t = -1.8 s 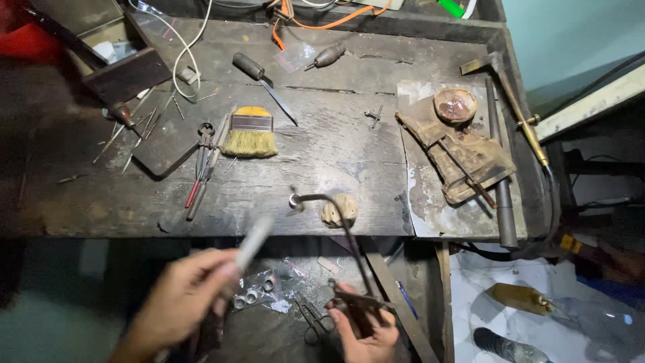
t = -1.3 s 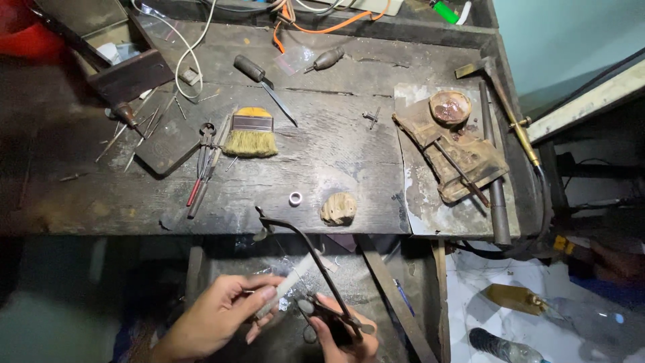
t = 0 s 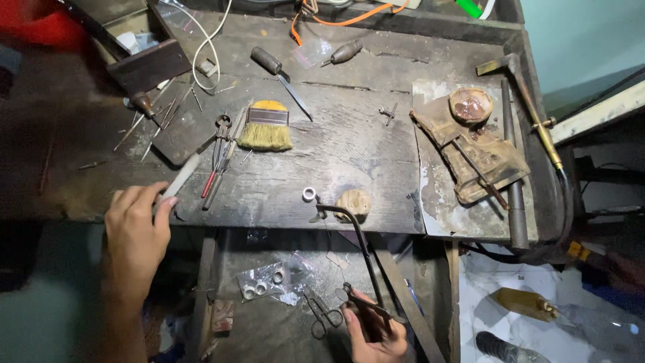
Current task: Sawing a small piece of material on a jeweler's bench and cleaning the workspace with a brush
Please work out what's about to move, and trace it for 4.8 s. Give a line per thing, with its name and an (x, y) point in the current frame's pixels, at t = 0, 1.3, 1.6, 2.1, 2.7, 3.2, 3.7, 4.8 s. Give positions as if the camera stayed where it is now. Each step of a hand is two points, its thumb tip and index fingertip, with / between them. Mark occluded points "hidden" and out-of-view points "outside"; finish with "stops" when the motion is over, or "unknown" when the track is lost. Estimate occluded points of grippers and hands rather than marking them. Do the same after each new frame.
jeweler's saw: (368, 264) (421, 230) (371, 213) (337, 205) (338, 216) (339, 214) (335, 208) (338, 220)
small silver ring: (309, 194) (333, 190) (333, 197) stops
left hand: (174, 199)/(167, 185) (333, 201)/(335, 182) (333, 206)/(332, 194) (331, 204)/(329, 196) (325, 201)/(325, 203) stops
right hand: (345, 308)/(360, 302) (379, 296)/(405, 265) (359, 277)/(358, 263) (343, 254)/(347, 233) (347, 269)/(350, 247) (346, 263)/(347, 244) (344, 264)/(346, 240) (347, 277)/(349, 251)

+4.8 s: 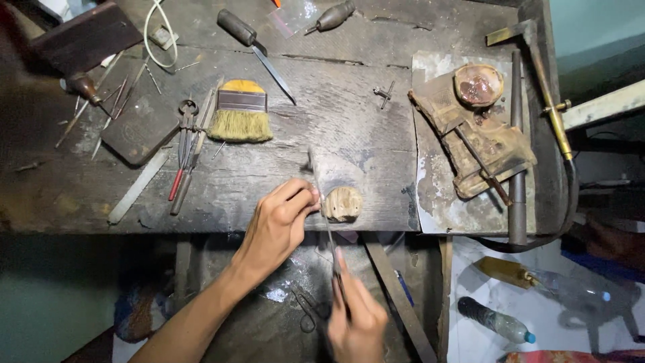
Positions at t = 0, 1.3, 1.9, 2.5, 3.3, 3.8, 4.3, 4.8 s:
jeweler's saw: (326, 222) (321, 201) (383, 213) (381, 206) (348, 203) (339, 201) (326, 201) (325, 215)
left hand: (313, 200)/(311, 207) (312, 202)/(312, 207) (316, 203)/(317, 193) (320, 201)/(320, 191) (318, 205)/(320, 195) (317, 204)/(318, 195) (316, 203)/(317, 203) (313, 202)/(314, 203)
right hand: (336, 285)/(338, 258) (331, 260)/(334, 233) (366, 283)/(372, 261) (356, 280)/(367, 256) (339, 266)/(343, 245) (334, 261)/(339, 242) (330, 262)/(328, 248) (335, 280)/(337, 256)

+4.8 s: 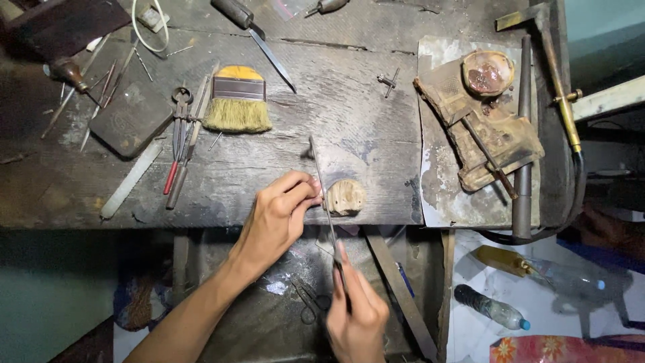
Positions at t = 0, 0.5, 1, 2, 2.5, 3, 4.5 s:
right hand: (336, 276)/(339, 252) (335, 265)/(336, 246) (335, 271)/(336, 248) (337, 284)/(335, 267) (332, 259)/(335, 238) (335, 281)/(335, 262) (328, 272)/(329, 252)

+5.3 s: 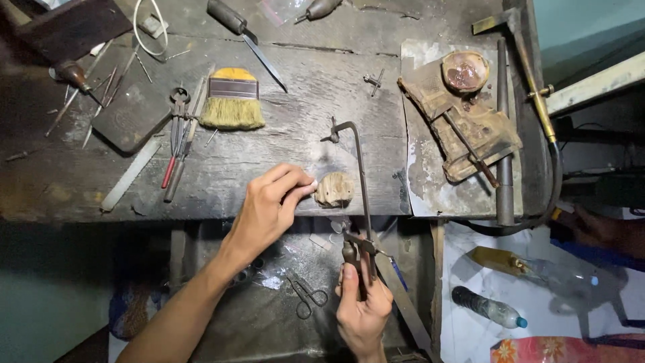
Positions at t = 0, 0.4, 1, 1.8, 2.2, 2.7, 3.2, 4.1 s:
jeweler's saw: (365, 200) (354, 192) (333, 187) (325, 187) (318, 183) (321, 208) (317, 186) (320, 199)
right hand: (349, 271)/(357, 251) (336, 261)/(352, 239) (330, 252)/(336, 231) (326, 248)/(328, 228) (324, 245)/(327, 222) (334, 276)/(335, 254) (325, 247)/(330, 223) (328, 265)/(332, 240)

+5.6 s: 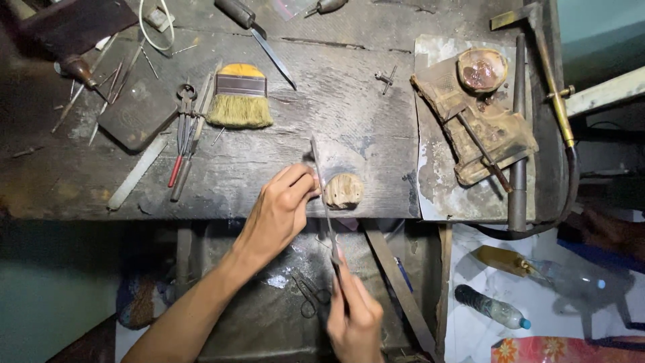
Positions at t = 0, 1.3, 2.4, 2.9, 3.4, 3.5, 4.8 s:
jeweler's saw: (326, 212) (330, 211) (392, 200) (325, 191) (322, 192) (320, 190) (371, 209)
left hand: (312, 184)/(312, 193) (310, 187)/(314, 193) (320, 190)/(322, 181) (318, 190)/(315, 191) stops
right hand: (335, 284)/(337, 258) (338, 281)/(342, 254) (361, 274)/(377, 245) (337, 250)/(338, 226) (335, 248)/(334, 226) (344, 255)/(338, 227) (362, 278)/(368, 264)

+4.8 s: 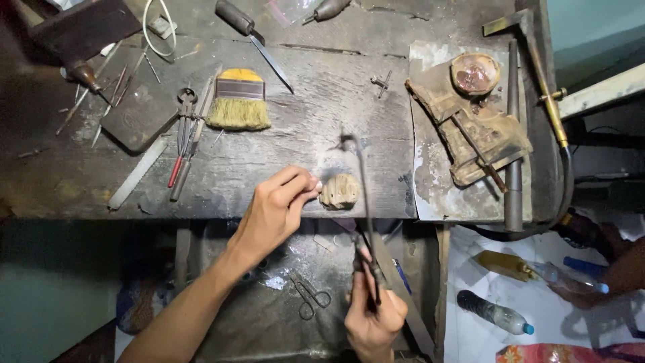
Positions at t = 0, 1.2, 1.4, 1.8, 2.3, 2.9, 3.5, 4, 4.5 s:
jeweler's saw: (367, 210) (369, 207) (368, 206) (371, 203) (355, 198) (320, 197) (320, 193) (319, 207) (318, 195)
left hand: (314, 190)/(311, 192) (321, 201)/(315, 184) (319, 198)/(315, 185) (326, 194)/(317, 183) (314, 189)/(317, 178) (312, 190)/(311, 190) (310, 189)/(308, 192) stops
right hand: (358, 278)/(364, 264) (356, 258)/(359, 238) (356, 259)/(360, 238) (346, 271)/(358, 243) (337, 269)/(341, 253) (330, 258)/(332, 235) (330, 253)/(331, 230) (330, 267)/(331, 246) (325, 255)/(329, 234)

